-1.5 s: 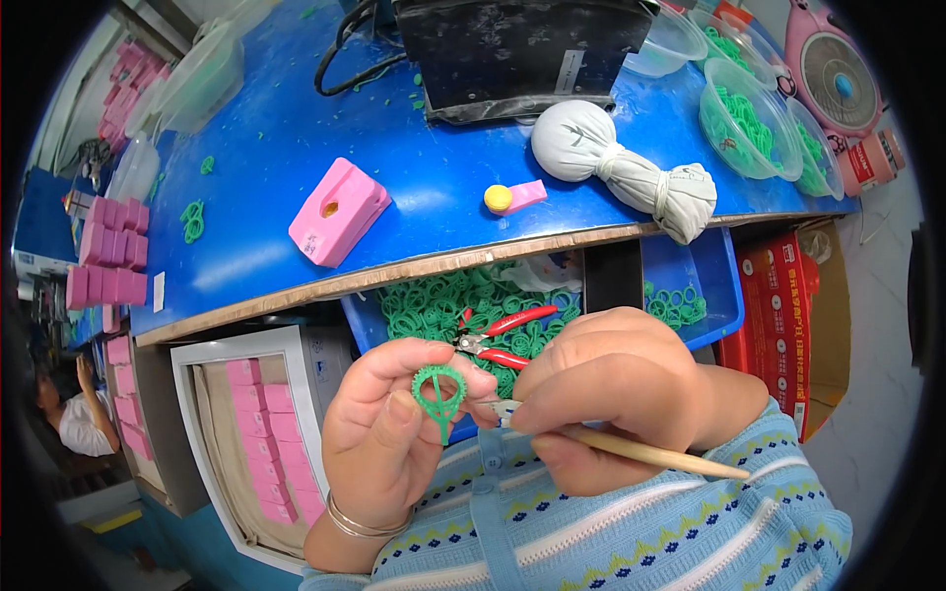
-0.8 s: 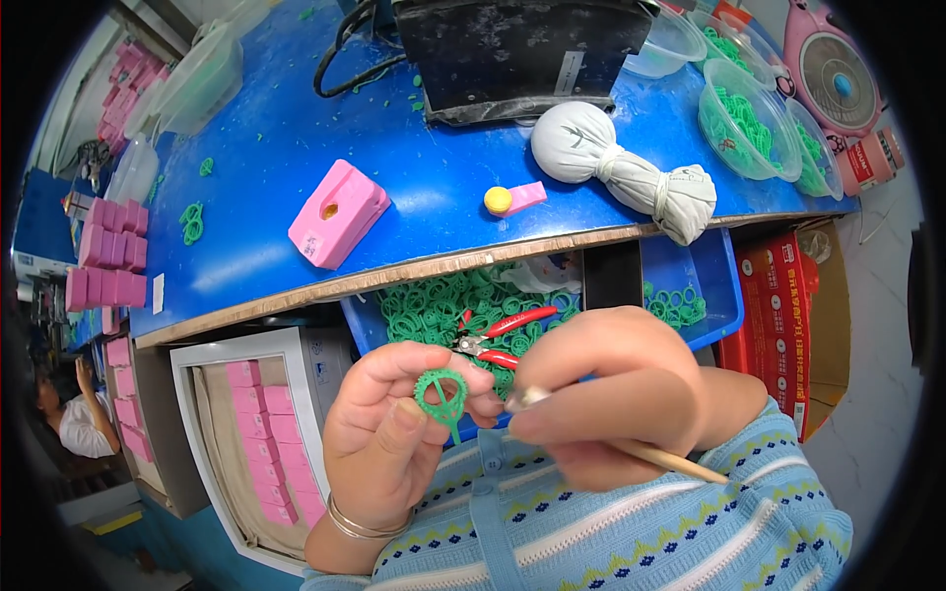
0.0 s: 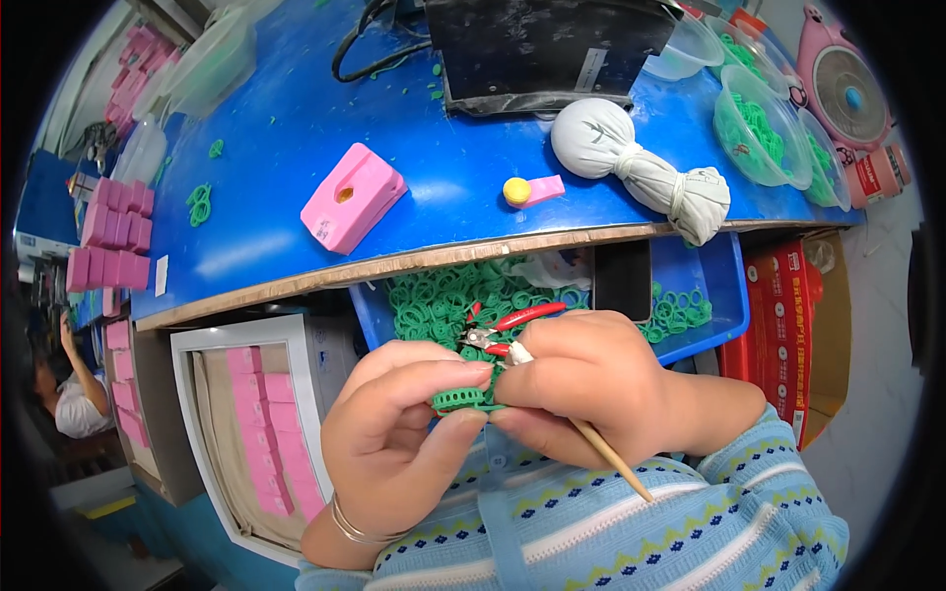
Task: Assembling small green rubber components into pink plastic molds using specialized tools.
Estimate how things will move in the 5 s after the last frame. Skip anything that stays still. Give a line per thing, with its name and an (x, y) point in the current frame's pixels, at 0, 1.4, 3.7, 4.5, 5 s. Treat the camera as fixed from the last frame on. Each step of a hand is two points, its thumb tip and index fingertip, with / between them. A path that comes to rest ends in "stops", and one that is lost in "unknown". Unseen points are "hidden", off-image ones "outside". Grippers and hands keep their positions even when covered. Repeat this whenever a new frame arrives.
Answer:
wooden-handled craft knife: (584, 428) (590, 425) (609, 465) stops
right hand: (500, 421)/(515, 400) (501, 414)/(515, 392) (528, 446)/(516, 422) (527, 450)/(511, 429) (525, 450)/(505, 435)

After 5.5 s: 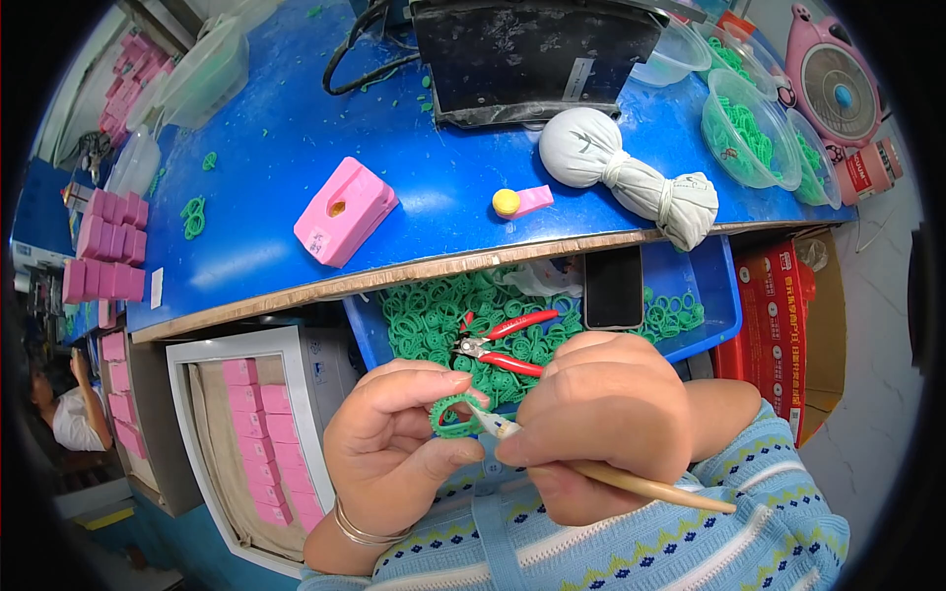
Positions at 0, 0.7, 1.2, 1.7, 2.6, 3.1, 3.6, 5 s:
green wax ring: hidden hidden (456, 416) (459, 416) (470, 421) (476, 423) hidden (472, 425)
wooden-handled craft knife: (606, 473) (607, 472) (610, 474) (612, 471) (693, 446) (648, 468) (650, 470) (685, 338)
right hand: (521, 456)/(502, 444) (524, 458)/(504, 442) (525, 461)/(505, 447) (527, 464)/(509, 443) (608, 457)/(576, 426) (566, 477)/(540, 445) (567, 479)/(541, 446) (615, 313)/(610, 286)

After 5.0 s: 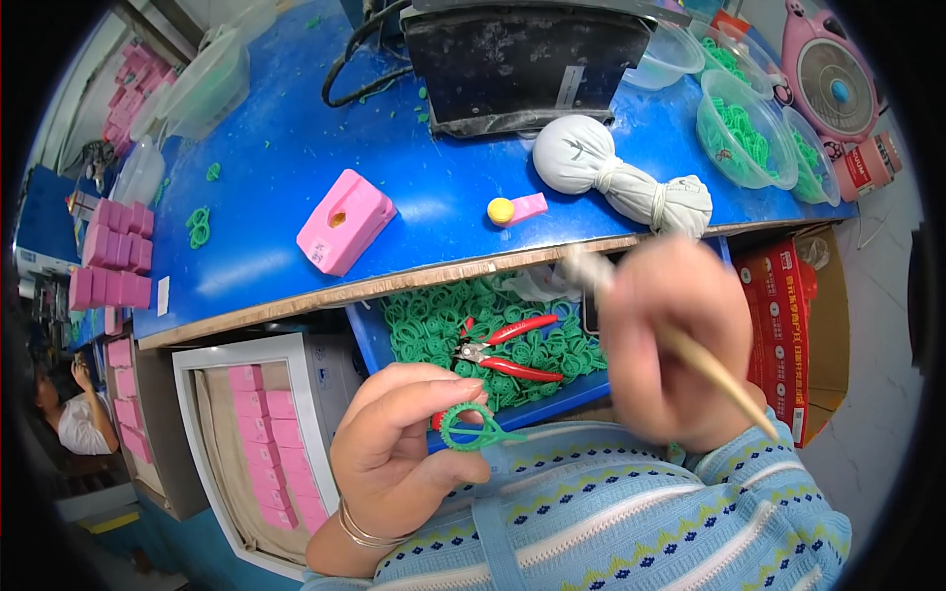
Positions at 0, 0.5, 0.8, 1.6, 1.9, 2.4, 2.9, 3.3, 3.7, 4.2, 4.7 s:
green wax ring: (469, 427) (471, 425) (478, 403) (449, 409) (454, 397) hidden hidden hidden hidden hidden hidden
wooden-handled craft knife: (674, 341) (556, 234) stops
pink mold with oval hole: (346, 222) (346, 222) (346, 222) (346, 222) (346, 222) (346, 222) (351, 226) (358, 332) (422, 367) (446, 390) (486, 459)
pink insert with yellow cap: (516, 210) (516, 210) (516, 210) (516, 210) (516, 210) (516, 210) (516, 210) (499, 202) (444, 233) (440, 371) hidden
left hand: (506, 472)/(472, 381) (506, 479)/(466, 386) (516, 472)/(456, 357) (486, 448)/(434, 367) (484, 442)/(423, 345) (368, 341)/(342, 309) (361, 265)/(317, 213) (398, 323)/(370, 260) (411, 355)/(400, 308) (419, 366)/(431, 319) (477, 409)/(473, 374)
right hand: (605, 318)/(598, 291) (541, 379)/(547, 329) (505, 423)/(530, 412) (502, 414)/(503, 420) (503, 412)/(512, 399) (788, 120)/(789, 117) (639, 125)/(659, 122) (514, 222)/(504, 197) (479, 245)/(457, 197) (503, 364)/(488, 340) (450, 388)/(480, 360)

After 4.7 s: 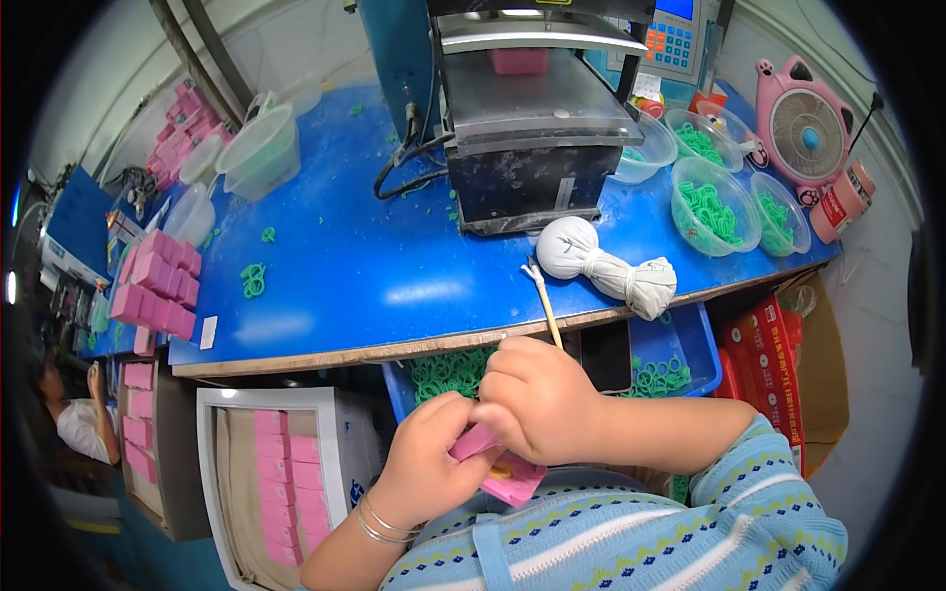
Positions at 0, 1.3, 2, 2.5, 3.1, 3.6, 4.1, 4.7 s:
pink mold with oval hole: (497, 461) (493, 450) (474, 427) (477, 435) (475, 435) (469, 429) (469, 427) (478, 421)
left hand: (489, 445)/(487, 415) (502, 445)/(488, 410) (471, 420)/(440, 377) (471, 428)/(461, 385) (468, 433)/(457, 388) (471, 422)/(458, 374) (480, 428)/(458, 373) (475, 417)/(472, 367)
right hand: (470, 419)/(493, 401) (457, 363)/(487, 391) (477, 435)/(478, 418) (485, 455)/(493, 422) (492, 435)/(479, 402) (491, 432)/(479, 401) (495, 428)/(480, 400) (490, 416)/(503, 396)

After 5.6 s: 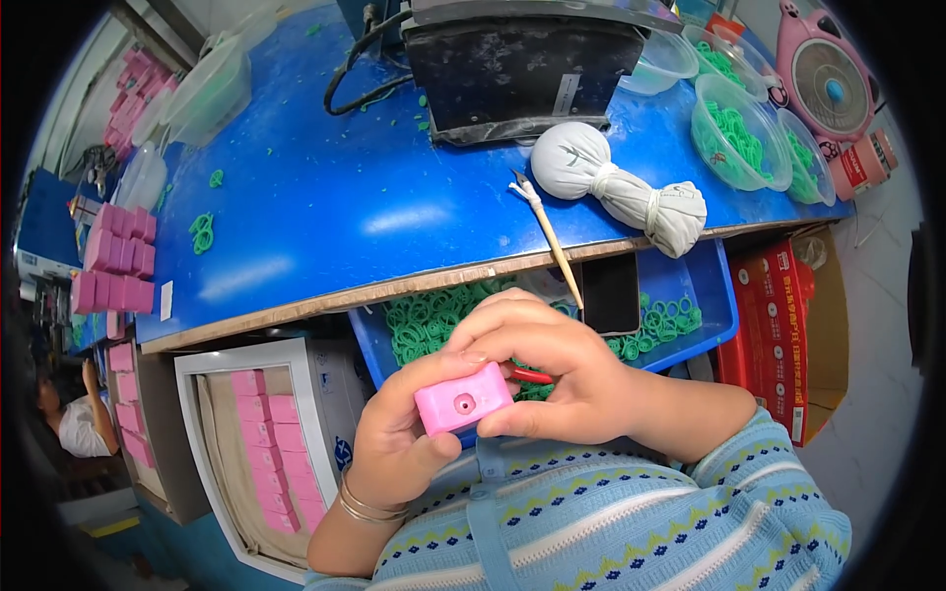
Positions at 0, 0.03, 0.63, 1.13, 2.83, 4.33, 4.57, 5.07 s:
pink mold with oval hole: (464, 400) (465, 400) (458, 402) (455, 393) hidden outside outside hidden
clear plastic plate: (537, 0) (537, 0) (537, 0) (537, 0) (427, 365) (601, 40) outside (541, 9)
pink mold block: hidden hidden hidden hidden (323, 231) (344, 226) stops
left hand: (454, 445)/(470, 357) (455, 446)/(470, 357) (502, 453)/(476, 370) (491, 425)/(448, 338) (375, 286)/(288, 212) (383, 240)/(313, 197) stops
right hand: (482, 437)/(460, 373) (481, 436)/(459, 372) (486, 367)/(479, 352) (495, 364)/(456, 348) (510, 420)/(448, 376) (745, 64)/(609, 25) (688, 23)/(621, 16) (677, 18)/(620, 47)

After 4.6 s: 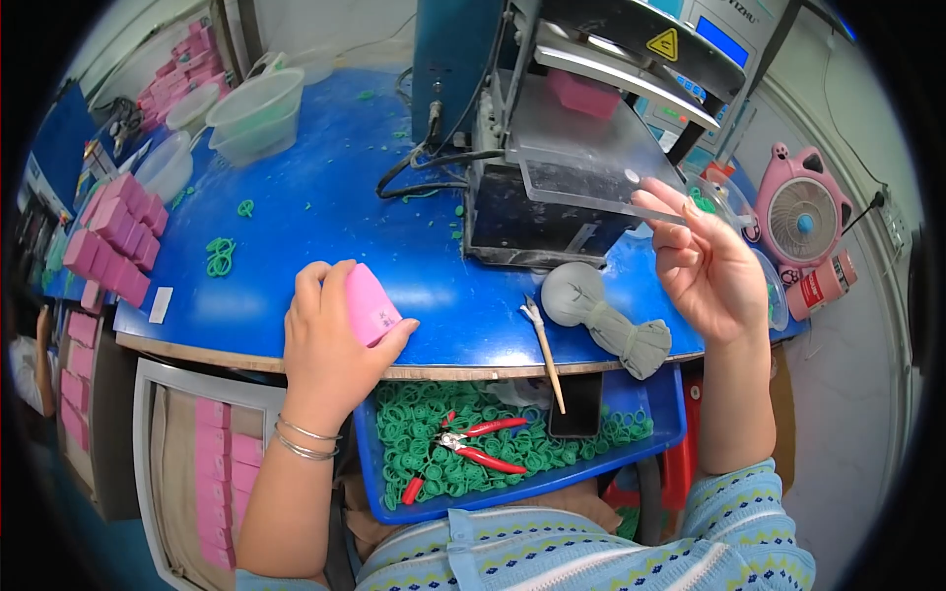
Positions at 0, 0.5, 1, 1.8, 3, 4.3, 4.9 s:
clear plastic plate: (591, 155) (586, 165) (571, 159) stops
pink mold block: (370, 304) (367, 304) (347, 300) (318, 448) (181, 430) hidden hidden
pink mold block: hidden hidden hidden hidden (253, 450) (245, 454) (447, 461)
white cloth powder pouch: (605, 318) (605, 318) (605, 318) (622, 308) (631, 309) stops
left hand: (395, 325)/(348, 266) (396, 324)/(347, 261) (372, 320)/(329, 252) (334, 471)/(287, 429) (207, 436)/(160, 415) (256, 454)/(229, 435) (473, 491)/(464, 426)
right hand: (694, 198)/(643, 180) (687, 192)/(637, 210) (659, 188)/(612, 216) (631, 326)/(651, 321) (516, 373)/(500, 339) (480, 437)/(477, 424) (430, 506)/(436, 440)

